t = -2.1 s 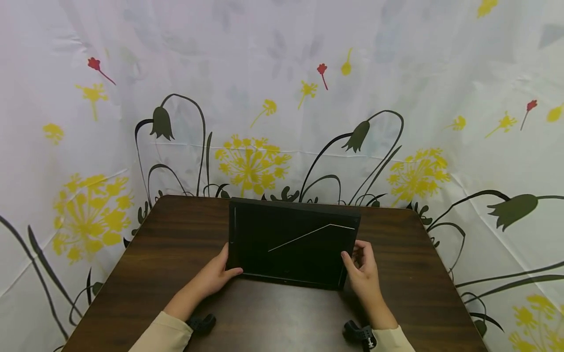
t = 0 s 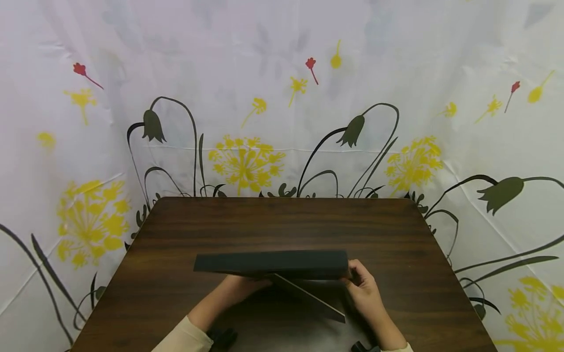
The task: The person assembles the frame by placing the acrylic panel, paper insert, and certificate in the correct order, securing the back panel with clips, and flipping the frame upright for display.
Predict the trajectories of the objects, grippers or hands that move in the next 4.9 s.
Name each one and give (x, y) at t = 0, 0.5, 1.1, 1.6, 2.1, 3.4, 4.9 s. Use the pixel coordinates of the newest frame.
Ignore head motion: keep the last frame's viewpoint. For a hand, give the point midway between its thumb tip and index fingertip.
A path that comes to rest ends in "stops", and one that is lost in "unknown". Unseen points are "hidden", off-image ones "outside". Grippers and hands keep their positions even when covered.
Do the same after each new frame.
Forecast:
black picture frame with certificate: (280, 268) (289, 261) (317, 249) (308, 265) (294, 253) (282, 246) (265, 244)
left hand: (262, 270) (259, 265) (247, 263) (242, 258) (230, 250) (215, 238) (209, 217)
right hand: (329, 274) (320, 269) (317, 262) (299, 276) (293, 283) (316, 257) (310, 270)

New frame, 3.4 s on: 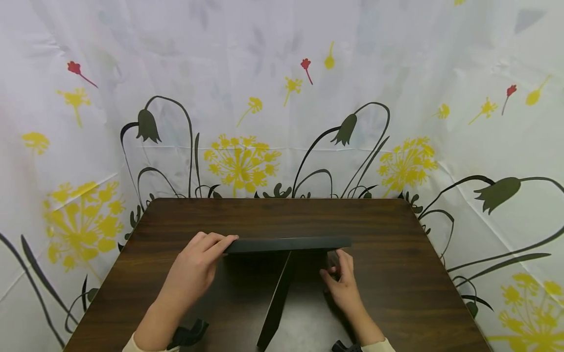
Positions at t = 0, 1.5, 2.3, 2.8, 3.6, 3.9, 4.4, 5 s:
black picture frame with certificate: (285, 247) (266, 246) (259, 262) (261, 275) (263, 280) (263, 282) stops
left hand: (218, 241) (208, 220) (213, 219) (223, 219) (227, 221) (232, 224) (238, 228) (230, 224)
right hand: (316, 258) (312, 270) (297, 288) (282, 294) (253, 245) (252, 240) (247, 243) (254, 255)

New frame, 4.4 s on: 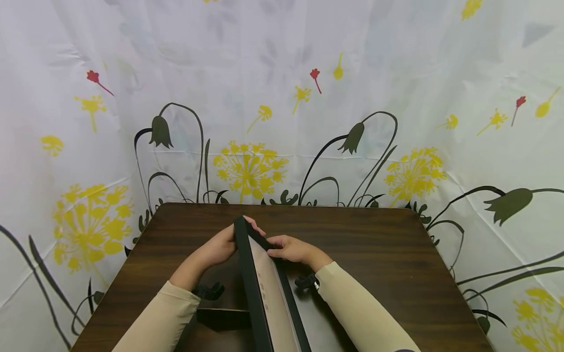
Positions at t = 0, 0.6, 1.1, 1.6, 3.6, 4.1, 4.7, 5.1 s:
black picture frame with certificate: (271, 288) (270, 291) (270, 293) (272, 290) (277, 278) (275, 277) (271, 272) (268, 263)
left hand: (245, 233) (237, 228) (239, 257) (242, 271) unknown
right hand: (253, 248) (260, 260) (258, 259) (266, 254) (289, 239) (289, 239) (295, 235) (300, 234)

